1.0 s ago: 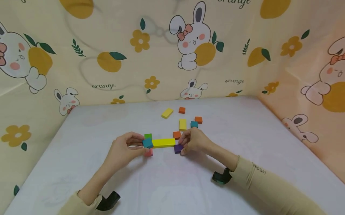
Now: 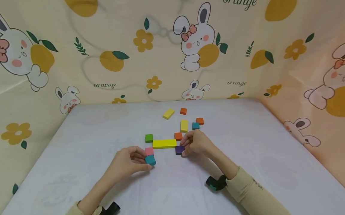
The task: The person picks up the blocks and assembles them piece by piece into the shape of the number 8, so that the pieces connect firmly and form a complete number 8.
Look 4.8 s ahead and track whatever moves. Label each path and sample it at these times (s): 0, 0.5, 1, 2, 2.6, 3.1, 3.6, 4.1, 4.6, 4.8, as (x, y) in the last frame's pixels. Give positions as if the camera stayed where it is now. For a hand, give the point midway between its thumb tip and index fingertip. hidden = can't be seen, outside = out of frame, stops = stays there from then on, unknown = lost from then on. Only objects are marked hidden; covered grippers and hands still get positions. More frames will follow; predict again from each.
left hand: (152, 161) (153, 164) (154, 162) (155, 161) (151, 149) (151, 152) stops

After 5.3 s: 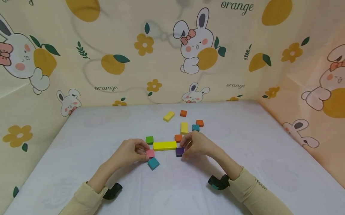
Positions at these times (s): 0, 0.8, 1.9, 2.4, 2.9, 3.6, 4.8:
teal square block: (196, 128) (196, 128) (195, 128) (196, 129) (189, 144) (182, 162) (178, 161)
right hand: (185, 151) (202, 124) (200, 128) (200, 130) (194, 145) (189, 162) (184, 162)

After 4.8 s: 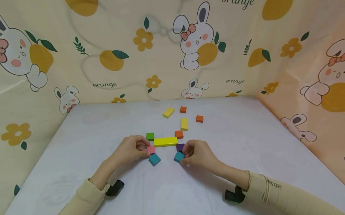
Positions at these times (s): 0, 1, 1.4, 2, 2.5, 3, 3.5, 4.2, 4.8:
right hand: (185, 158) (186, 140) (187, 136) (189, 121) (188, 122) (189, 124) (192, 124) (193, 125) (190, 120)

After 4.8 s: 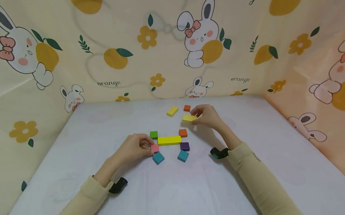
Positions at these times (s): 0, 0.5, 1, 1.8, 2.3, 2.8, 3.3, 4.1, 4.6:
pale yellow rectangular block: (190, 119) (178, 140) (172, 161) stops
left hand: (157, 149) (157, 149) (157, 149) (157, 149) (157, 150) (161, 158) (160, 158) (166, 158) (173, 163)
right hand: (194, 119) (183, 140) (176, 160) (177, 162) (177, 162) (178, 162) (178, 162) (186, 149) (189, 154)

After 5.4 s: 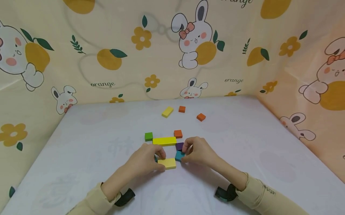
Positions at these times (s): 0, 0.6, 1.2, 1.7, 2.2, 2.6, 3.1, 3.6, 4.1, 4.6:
left hand: (168, 164) (147, 133) (151, 136) stops
right hand: (186, 157) (186, 156) (186, 156) (186, 157) (186, 156) (195, 134) (204, 115) (206, 114) (205, 117) (205, 117)

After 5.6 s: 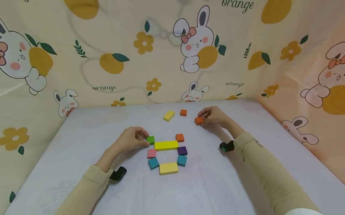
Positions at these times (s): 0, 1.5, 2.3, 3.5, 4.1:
orange square block: (199, 121) (161, 129) (154, 132) stops
right hand: (203, 120) (165, 126) (157, 129) (166, 123) (183, 115)

